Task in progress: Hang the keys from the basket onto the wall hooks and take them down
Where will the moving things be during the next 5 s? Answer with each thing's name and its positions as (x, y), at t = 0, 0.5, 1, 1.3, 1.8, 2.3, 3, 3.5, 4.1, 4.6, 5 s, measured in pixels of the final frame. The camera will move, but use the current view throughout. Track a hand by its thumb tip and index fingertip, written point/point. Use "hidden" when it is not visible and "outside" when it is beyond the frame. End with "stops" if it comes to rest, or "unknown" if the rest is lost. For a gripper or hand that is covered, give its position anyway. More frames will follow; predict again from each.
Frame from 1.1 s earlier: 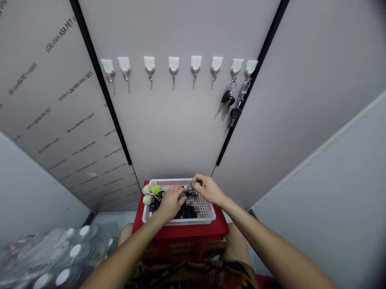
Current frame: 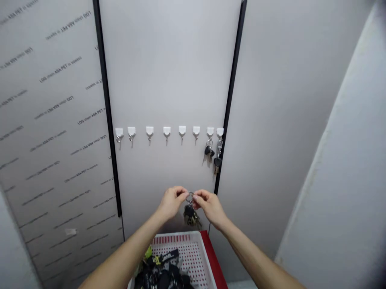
bunch of brass keys with black fob: (191, 214) (197, 153) (193, 159) stops
small bunch of black-headed keys: hidden hidden hidden (180, 283) (182, 268) (180, 244) (174, 221) (173, 201) (182, 159) (181, 151) (181, 151)
left hand: (187, 194)/(189, 198) (194, 158)/(197, 147) (180, 213)/(183, 201) (169, 287)/(177, 273) (168, 277)/(174, 274) (179, 245)/(182, 241) (171, 219)/(176, 216) (171, 201)/(173, 198) (178, 178)/(182, 164) (176, 169)/(177, 157) (161, 251)/(167, 241)
right hand: (193, 196)/(193, 199) (200, 140)/(200, 141) (200, 180)/(197, 176) outside/(184, 288) (185, 260)/(184, 266) (186, 239)/(183, 241) (180, 221)/(179, 227) (176, 204)/(178, 208) (184, 150)/(184, 153) (186, 144)/(182, 142) (177, 243)/(174, 244)

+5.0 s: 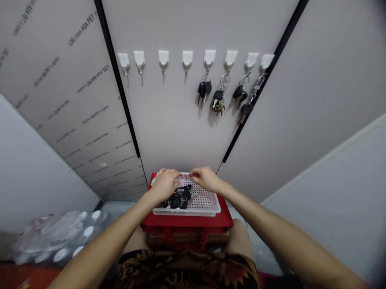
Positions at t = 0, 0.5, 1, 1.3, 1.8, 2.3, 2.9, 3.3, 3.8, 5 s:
black strap keychain with green charms: (155, 182) (155, 182) (155, 182) (155, 182) (163, 184) (161, 184) (173, 182) (169, 178) (173, 175) (182, 124)
black-headed keys on a small ring: hidden (190, 187) (192, 171) (192, 167) (192, 187) (190, 183) stops
left hand: (178, 182)/(183, 176) (174, 196)/(178, 192) (193, 179)/(195, 177) (191, 169)/(189, 163) (163, 186)/(165, 183) (163, 185)/(163, 185) (173, 186)/(175, 184) (171, 178)/(173, 173) (180, 155)/(181, 149) (186, 108)/(189, 108)
right hand: (192, 178)/(188, 179) (193, 188)/(189, 187) (194, 171)/(194, 170) (193, 166)/(193, 166) (201, 181)/(194, 182) (177, 188)/(174, 184) (177, 170)/(176, 166) (184, 174)/(182, 179) (178, 132)/(185, 125) (180, 85)/(181, 79)

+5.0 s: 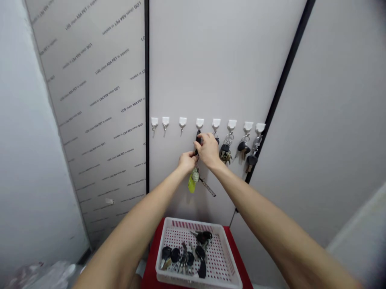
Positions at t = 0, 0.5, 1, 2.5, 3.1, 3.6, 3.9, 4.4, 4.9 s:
black and silver keys on a chrome clasp: (183, 258) (183, 258) (185, 256) (194, 226) (187, 218) (185, 170) (180, 150) stops
left hand: (198, 158)/(201, 157) (191, 174)/(190, 166) (177, 257)/(182, 252) (180, 216)/(178, 209) (181, 213)/(180, 199) (179, 166)/(181, 163) (179, 154)/(182, 146) (178, 202)/(181, 193) (190, 255)/(194, 253)
right hand: (195, 142)/(196, 137) (200, 155)/(198, 144) (188, 257)/(184, 250) (199, 213)/(201, 216) (197, 213)/(198, 210) (184, 160)/(184, 166) (180, 136)/(178, 141) (192, 186)/(188, 182) (209, 245)/(203, 238)

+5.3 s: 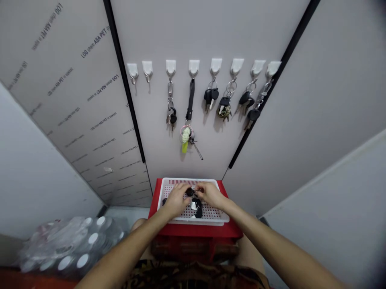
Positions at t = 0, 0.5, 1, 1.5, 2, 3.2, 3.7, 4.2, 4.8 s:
black-headed keys on a small ring: (191, 193) (175, 175) (154, 127) (147, 90) (149, 100) stops
bunch of black and silver keys: (197, 208) (197, 208) (197, 208) (197, 208) (197, 208) (134, 115) (132, 95) stops
left hand: (189, 199)/(192, 188) (174, 178)/(177, 172) (150, 120)/(154, 118) (142, 91)/(144, 85) (175, 182)/(181, 176) (130, 111)/(130, 109) (128, 90)/(128, 89) (167, 158)/(168, 157) (232, 86)/(200, 41)
right hand: (197, 193)/(195, 194) (183, 173)/(182, 176) (153, 112)/(152, 116) (148, 76)/(145, 78) (182, 180)/(178, 180) (137, 103)/(133, 102) (130, 78)/(125, 78) (171, 161)/(168, 165) (244, 86)/(277, 26)

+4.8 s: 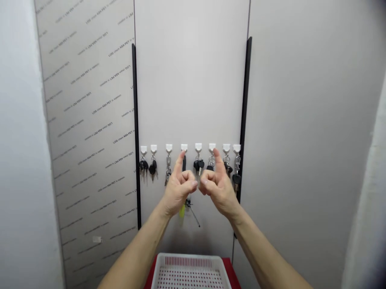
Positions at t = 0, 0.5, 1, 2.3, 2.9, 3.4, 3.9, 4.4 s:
small bunch of black-headed keys: (198, 165) (198, 165) (198, 165) (198, 165) (199, 165) (199, 154) (200, 151) (205, 176)
black strap keychain with green charms: (184, 203) (184, 203) (184, 203) (184, 203) (184, 203) (183, 179) (188, 192) (200, 207)
black and silver keys on a chrome clasp: (168, 172) (168, 172) (168, 172) (163, 162) hidden hidden hidden hidden
bunch of black and silver keys: (144, 166) (144, 166) hidden (139, 146) hidden hidden hidden hidden
left hand: (197, 182)/(182, 153) (162, 179)/(154, 169) unknown
right hand: (205, 181)/(216, 151) (177, 190)/(175, 181) (151, 158)/(152, 161) (164, 151)/(163, 155) (199, 171)/(199, 166) (201, 143)/(199, 145) (201, 142)/(197, 142) (205, 177)/(200, 176)

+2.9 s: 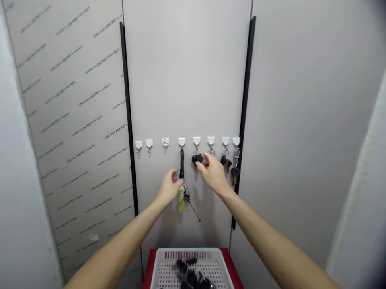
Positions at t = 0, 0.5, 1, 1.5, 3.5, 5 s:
black keys on a long metal clip: (235, 170) (235, 170) (235, 170) (235, 170) (235, 170) (237, 160)
small bunch of black-headed keys: (197, 160) (197, 148) (198, 144) (203, 171) hidden hidden
black strap keychain with green charms: (182, 189) (181, 174) (186, 188) (200, 202) hidden hidden
left hand: (182, 183)/(181, 176) (183, 143)/(185, 146) (188, 157)/(191, 160) (201, 174)/(203, 178) unknown
right hand: (197, 165)/(197, 160) (200, 136)/(198, 138) (199, 136)/(195, 135) (204, 172)/(199, 171) (232, 155)/(227, 153) (238, 156)/(237, 160)

